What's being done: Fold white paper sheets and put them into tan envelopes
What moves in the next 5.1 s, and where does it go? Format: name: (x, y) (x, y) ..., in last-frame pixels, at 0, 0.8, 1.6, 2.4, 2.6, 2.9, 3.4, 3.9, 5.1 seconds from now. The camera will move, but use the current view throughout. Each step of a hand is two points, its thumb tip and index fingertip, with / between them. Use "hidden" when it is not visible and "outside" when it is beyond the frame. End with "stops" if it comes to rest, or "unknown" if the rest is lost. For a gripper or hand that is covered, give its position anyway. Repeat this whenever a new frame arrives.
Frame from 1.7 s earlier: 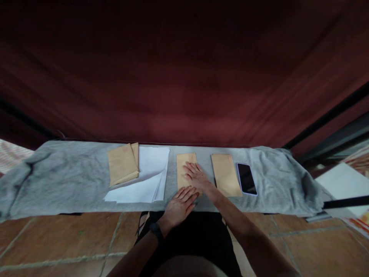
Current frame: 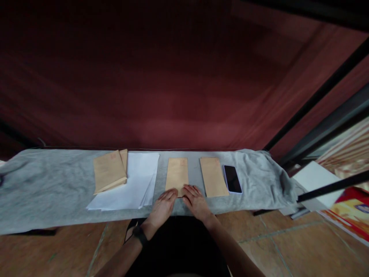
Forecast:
left hand: (173, 199)/(180, 194) (187, 174)/(188, 166) (181, 191)/(185, 185) (177, 195)/(178, 193) (178, 195)/(176, 193) (177, 194)/(173, 198) (177, 194)/(173, 198) (177, 192)/(174, 195) (186, 183)/(190, 176)
right hand: (185, 198)/(181, 190) (185, 196)/(181, 189) (188, 195)/(182, 190) (183, 182)/(180, 175) (182, 178)/(182, 170) (182, 178)/(182, 170) (185, 190)/(183, 182) (182, 203)/(180, 191) (183, 203)/(180, 192)

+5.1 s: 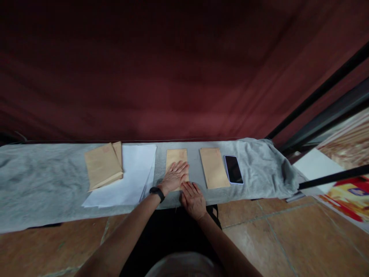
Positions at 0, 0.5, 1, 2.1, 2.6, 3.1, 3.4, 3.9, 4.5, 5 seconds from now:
left hand: (185, 175)/(189, 168) (181, 181)/(185, 171) (179, 189)/(182, 181) (177, 192)/(181, 185) (178, 195)/(180, 190) (178, 196)/(180, 191) (178, 195)/(181, 190) (177, 195)/(181, 191) (177, 189)/(180, 187) (184, 175)/(186, 166)
right hand: (183, 196)/(179, 186) (185, 197)/(180, 189) (185, 197)/(179, 189) (180, 171)/(181, 161) (174, 176)/(172, 167) (175, 165)/(176, 156) (173, 170)/(172, 161) (173, 181)/(168, 176) (181, 194)/(177, 184) (182, 192)/(178, 186)

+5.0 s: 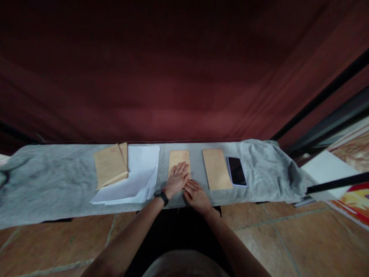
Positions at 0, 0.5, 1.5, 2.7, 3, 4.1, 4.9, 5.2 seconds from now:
tan envelope: (179, 169) (180, 170) (180, 164) (182, 171) (183, 172) (192, 168) (216, 170) (216, 168)
left hand: (187, 176)/(189, 167) (183, 170)/(184, 162) (181, 182)/(178, 173) (180, 194)/(186, 185) (180, 195)/(186, 185) (189, 183)/(183, 174) unknown
right hand: (184, 192)/(180, 186) (186, 188)/(181, 184) (184, 188)/(182, 181) (182, 175)/(180, 166) (182, 163)/(184, 155) (205, 193)/(200, 183) (233, 194)/(229, 192) (233, 195)/(229, 194)

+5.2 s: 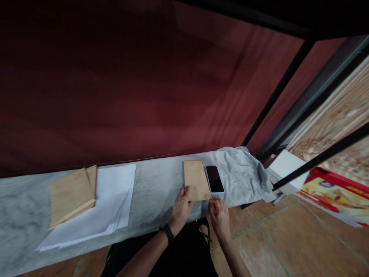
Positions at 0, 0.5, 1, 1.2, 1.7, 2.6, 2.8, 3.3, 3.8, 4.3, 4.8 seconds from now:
white paper sheet: (104, 205) (104, 205) (104, 205) (102, 205) (124, 206) (161, 195) (162, 193) (163, 194) (162, 192) stops
left hand: (189, 203)/(190, 188) (192, 199)/(192, 189) (142, 205)/(138, 191) (108, 227)/(104, 212) (131, 234)/(145, 217) (136, 234)/(150, 215) (137, 234)/(150, 216) (138, 229)/(148, 214) (140, 226)/(151, 211) stops
right hand: (212, 205)/(209, 204) (209, 203)/(204, 198) (205, 211)/(202, 203) (203, 210)/(201, 203) (178, 213)/(176, 207) (174, 209)/(174, 198) (163, 212)/(161, 202) (159, 205)/(157, 194) (163, 195)/(162, 185) (163, 199)/(162, 190) (161, 199)/(161, 189)

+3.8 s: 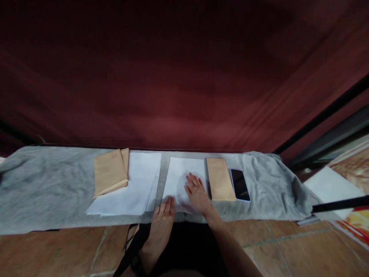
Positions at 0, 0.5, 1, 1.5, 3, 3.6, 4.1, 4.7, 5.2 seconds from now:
left hand: (165, 213)/(174, 200) (164, 212)/(176, 199) (163, 214)/(175, 201) (186, 197)/(184, 184) (181, 183)/(180, 174) (179, 177)/(180, 168) (179, 165)/(176, 158) stops
right hand: (186, 188)/(186, 178) (186, 192)/(185, 183) (184, 191)/(185, 181) (183, 195)/(182, 183) (185, 194)/(185, 183) (183, 170)/(183, 163) (186, 166)/(188, 159) (182, 165)/(184, 158) (192, 165)/(197, 158)

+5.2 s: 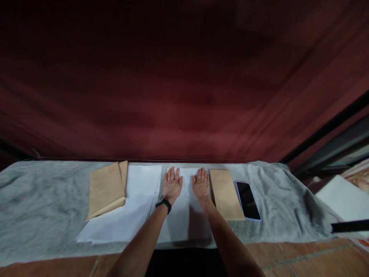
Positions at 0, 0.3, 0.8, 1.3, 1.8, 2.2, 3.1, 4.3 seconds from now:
left hand: (181, 179)/(177, 170) (180, 178)/(177, 170) (181, 188)/(180, 179) (187, 224)/(192, 209) (188, 246)/(197, 231) (187, 250)/(194, 239) (170, 241)/(176, 225) unknown
right hand: (195, 178)/(200, 170) (189, 190)/(191, 180) (194, 193)/(197, 182) (194, 193)/(198, 183) (193, 196)/(195, 185) (183, 216)/(180, 205) (195, 228)/(193, 213) (200, 239)/(198, 222)

